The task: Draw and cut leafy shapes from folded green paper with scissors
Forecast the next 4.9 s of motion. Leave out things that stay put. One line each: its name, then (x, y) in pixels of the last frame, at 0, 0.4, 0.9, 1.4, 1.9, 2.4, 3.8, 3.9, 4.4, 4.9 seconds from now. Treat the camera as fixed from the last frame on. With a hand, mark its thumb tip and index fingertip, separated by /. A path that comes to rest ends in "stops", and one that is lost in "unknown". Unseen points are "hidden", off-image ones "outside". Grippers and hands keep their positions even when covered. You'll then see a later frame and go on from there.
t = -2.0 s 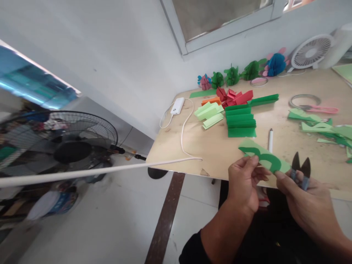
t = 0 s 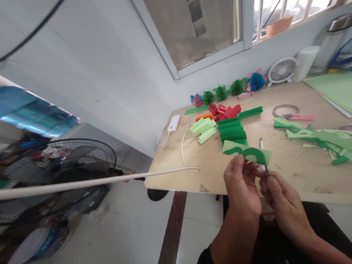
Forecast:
right hand: (267, 175)/(259, 180) (268, 174)/(259, 176) (270, 173)/(263, 177) (272, 172)/(264, 182) (273, 171)/(267, 187) (270, 169)/(265, 184) (270, 169)/(264, 180) (271, 169)/(264, 178) unknown

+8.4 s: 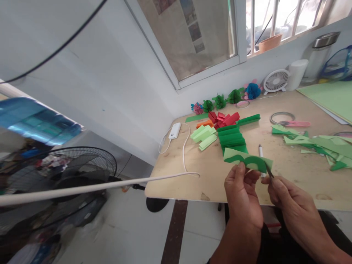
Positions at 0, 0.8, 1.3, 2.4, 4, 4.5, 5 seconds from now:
right hand: (272, 179)/(278, 201) (271, 180)/(266, 189) (271, 178)/(269, 193) (270, 177)/(275, 196) (271, 182)/(271, 195) (273, 181)/(274, 195) (272, 181)/(269, 192)

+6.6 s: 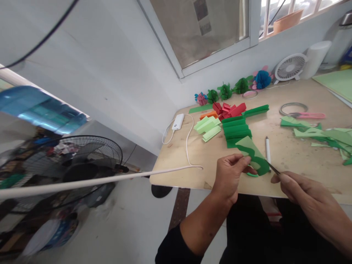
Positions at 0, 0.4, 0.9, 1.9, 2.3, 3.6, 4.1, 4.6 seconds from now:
folded light green paper with dark green wavy template: (254, 155) (254, 157) (254, 158) (256, 160) (256, 161) (252, 164) (251, 165) (255, 168)
thread-snip scissors with blue-gray handles: (277, 172) (276, 172) (276, 173) (276, 172) (276, 172) (279, 173) (283, 176) (287, 179)
left hand: (256, 155)/(251, 163) (257, 156)/(252, 165) (258, 156)/(253, 166) (262, 159)/(254, 168) (262, 161)/(253, 169) (259, 162)/(251, 171) (254, 165)/(248, 173) (258, 168)/(252, 177)

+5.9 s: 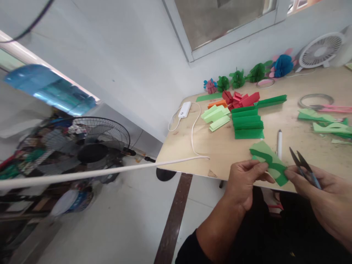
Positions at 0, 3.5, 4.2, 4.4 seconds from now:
folded light green paper with dark green wavy template: (269, 161) (265, 167) (267, 164) (267, 164)
left hand: (274, 161)/(269, 170) (253, 153)/(254, 158) (267, 166)/(261, 168) (268, 165)/(263, 170)

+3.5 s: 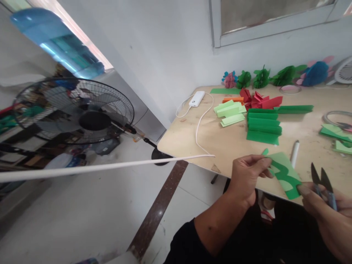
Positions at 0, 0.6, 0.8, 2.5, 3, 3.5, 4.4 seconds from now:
folded light green paper with dark green wavy template: (285, 175) (283, 172) (283, 172) (284, 170) (289, 172) (300, 177) (304, 177)
thread-snip scissors with blue-gray handles: hidden (322, 189) (321, 188) (320, 201) (314, 202) (315, 206) (310, 189)
left hand: (276, 157)/(271, 162) (287, 173)/(276, 174) (288, 173)/(278, 177) (286, 168)/(272, 174) (292, 171)/(278, 179) (306, 174)/(290, 184) (312, 171)/(300, 185)

